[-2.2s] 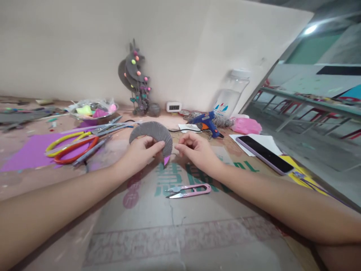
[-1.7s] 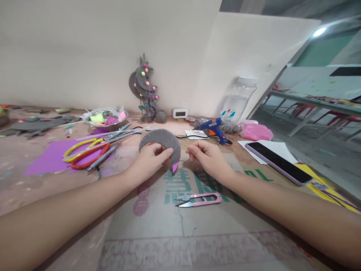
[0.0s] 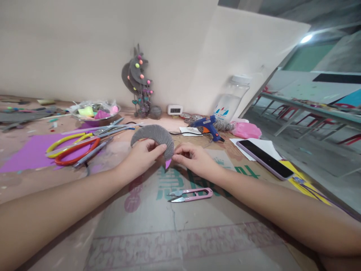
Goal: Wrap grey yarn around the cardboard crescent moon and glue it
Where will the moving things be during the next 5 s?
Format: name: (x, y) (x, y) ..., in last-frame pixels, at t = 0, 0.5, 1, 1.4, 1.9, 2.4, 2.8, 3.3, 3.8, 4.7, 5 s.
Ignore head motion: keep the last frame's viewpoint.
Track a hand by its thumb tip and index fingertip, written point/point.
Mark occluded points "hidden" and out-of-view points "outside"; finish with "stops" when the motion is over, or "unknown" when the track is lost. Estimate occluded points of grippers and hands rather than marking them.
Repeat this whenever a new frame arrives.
right hand: (173, 157)/(173, 161) (184, 141)/(176, 142) (182, 147)/(182, 145) (184, 149)/(181, 148) (182, 145)/(179, 138) (174, 154)/(173, 157) (176, 152)/(173, 157) (171, 156)/(172, 157) (175, 152)/(174, 158) (184, 144)/(182, 149) (182, 148)/(183, 146)

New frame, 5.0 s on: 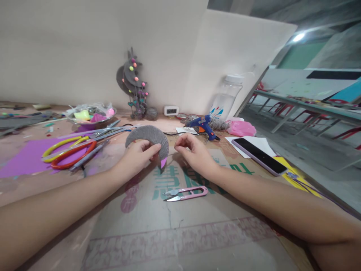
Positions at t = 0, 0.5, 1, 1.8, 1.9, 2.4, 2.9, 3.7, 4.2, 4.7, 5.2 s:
grey yarn-wrapped crescent moon: (153, 133) (155, 133) (160, 134) (161, 133) (162, 132) (162, 132) (155, 136) (150, 132) (151, 133) stops
pink thread snips: (186, 193) (186, 193) (186, 193) (186, 193) (186, 193) (186, 193) (186, 193) (186, 151) (186, 130) (184, 139) (183, 142)
left hand: (161, 144)/(156, 157) (165, 147)/(158, 160) (166, 149)/(160, 160) (165, 148)/(160, 159) (165, 148)/(162, 159) (166, 149)/(162, 159) (168, 154)/(168, 157) (162, 143)/(157, 150) (163, 143)/(164, 142) (163, 145)/(165, 142) (165, 147)/(166, 142)
right hand: (176, 147)/(178, 145) (171, 149)/(171, 154) (171, 150)/(175, 156) (171, 150)/(173, 157) (171, 149)/(173, 156) (171, 149)/(174, 155) (167, 160)/(171, 156) (181, 192)/(175, 192) (190, 136)/(181, 128) (181, 139)/(174, 131) (182, 144)/(176, 139)

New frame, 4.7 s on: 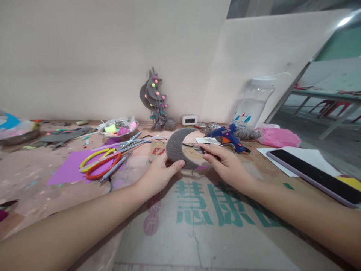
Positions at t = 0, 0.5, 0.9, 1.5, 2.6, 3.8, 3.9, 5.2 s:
pink thread snips: (208, 153) (207, 156) (205, 164) (207, 159) (207, 162) (207, 165) (206, 167) (209, 163)
left hand: (185, 160)/(186, 156) (187, 162)/(187, 155) (189, 164)/(189, 160) (191, 164)/(190, 160) (193, 165)/(192, 161) (189, 162)/(189, 160) (189, 162)/(189, 161) (187, 160)/(186, 159)
right hand: (204, 153)/(196, 143) (205, 159)/(198, 153) (203, 165)/(195, 159) (205, 161)/(197, 157) (204, 162)/(197, 159) (204, 168)/(197, 163) (204, 169)/(197, 164) (208, 164)/(199, 160)

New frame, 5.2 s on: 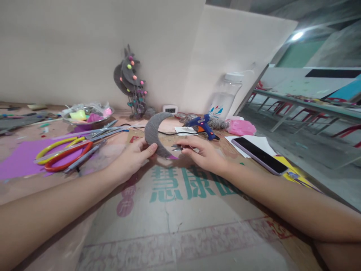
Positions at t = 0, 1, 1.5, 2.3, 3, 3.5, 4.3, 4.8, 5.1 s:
pink thread snips: (183, 148) (181, 155) (180, 154) (180, 155) (182, 150) (179, 155) (181, 151) stops
right hand: (182, 149)/(174, 145) (178, 156)/(171, 153) (179, 154)/(171, 151) (179, 156)/(171, 153) (181, 151)/(173, 148) (179, 157)/(170, 152) (181, 152)/(173, 148) (179, 154)/(171, 151) (178, 153)/(170, 150)

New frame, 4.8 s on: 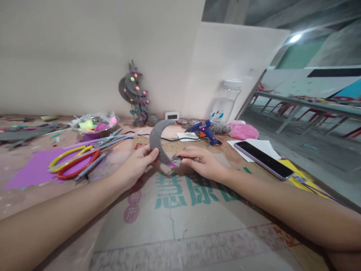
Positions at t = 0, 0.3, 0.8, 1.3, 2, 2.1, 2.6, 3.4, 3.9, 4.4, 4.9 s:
grey yarn-wrapped crescent moon: (155, 138) (155, 136) (156, 139) (156, 138) (151, 138) (149, 138) (149, 136) (149, 140) (151, 139) (157, 146) (155, 153)
pink thread snips: (182, 159) (181, 159) (179, 161) (184, 155) (187, 157) (180, 173) (174, 203) stops
left hand: (162, 149)/(166, 153) (163, 149)/(168, 150) (162, 150)/(169, 148) (162, 151)/(168, 151) (158, 146)/(160, 149) (157, 146)/(158, 150) (162, 148)/(163, 147) (160, 148)/(159, 160) (161, 148)/(157, 161) (166, 153)/(168, 164) (162, 149)/(170, 148)
right hand: (182, 160)/(174, 157) (181, 160)/(173, 157) (180, 162)/(171, 160) (183, 156)/(175, 153) (185, 161)/(174, 154) (180, 178)/(170, 166) (178, 155)/(179, 154) (173, 166)/(177, 166) (172, 164)/(175, 165) stops

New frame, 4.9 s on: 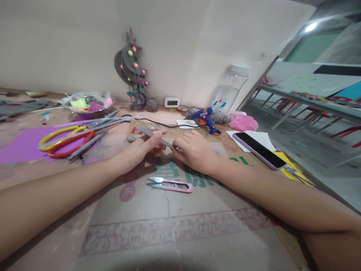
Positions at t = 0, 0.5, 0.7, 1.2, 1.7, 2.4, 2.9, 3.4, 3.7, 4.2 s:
grey yarn-wrapped crescent moon: (153, 136) (147, 122) (143, 118) (148, 122) stops
blue hot glue gun: (205, 117) (205, 117) (205, 117) (206, 115) (220, 104) (197, 143) (193, 145) stops
left hand: (161, 132)/(170, 132) (162, 131)/(163, 143) (163, 132)/(154, 144) (162, 134)/(156, 145) (160, 132)/(159, 138) (160, 133)/(157, 136) stops
right hand: (173, 148)/(176, 150) (189, 128)/(189, 127) (207, 121)/(221, 127) (203, 124)/(206, 119) (208, 114)/(206, 114) (192, 156)/(196, 154) stops

